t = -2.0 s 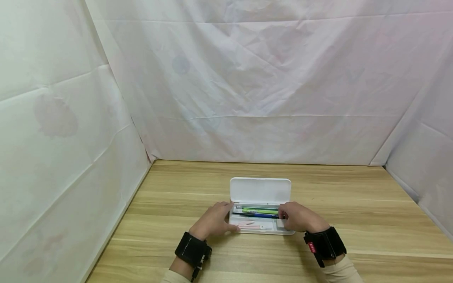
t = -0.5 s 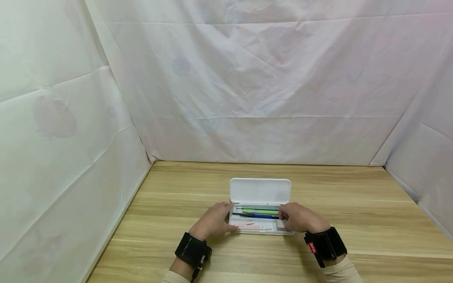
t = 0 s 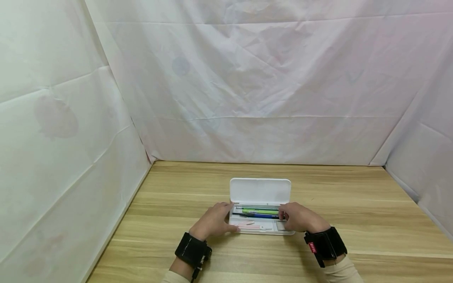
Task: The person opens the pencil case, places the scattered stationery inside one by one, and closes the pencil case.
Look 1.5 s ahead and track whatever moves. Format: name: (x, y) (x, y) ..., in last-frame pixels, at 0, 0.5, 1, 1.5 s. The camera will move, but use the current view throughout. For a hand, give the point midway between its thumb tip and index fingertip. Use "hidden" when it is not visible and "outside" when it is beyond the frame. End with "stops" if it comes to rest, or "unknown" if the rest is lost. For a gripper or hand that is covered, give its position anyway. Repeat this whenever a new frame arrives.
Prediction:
right hand: (286, 226) (285, 221) (281, 199) unknown

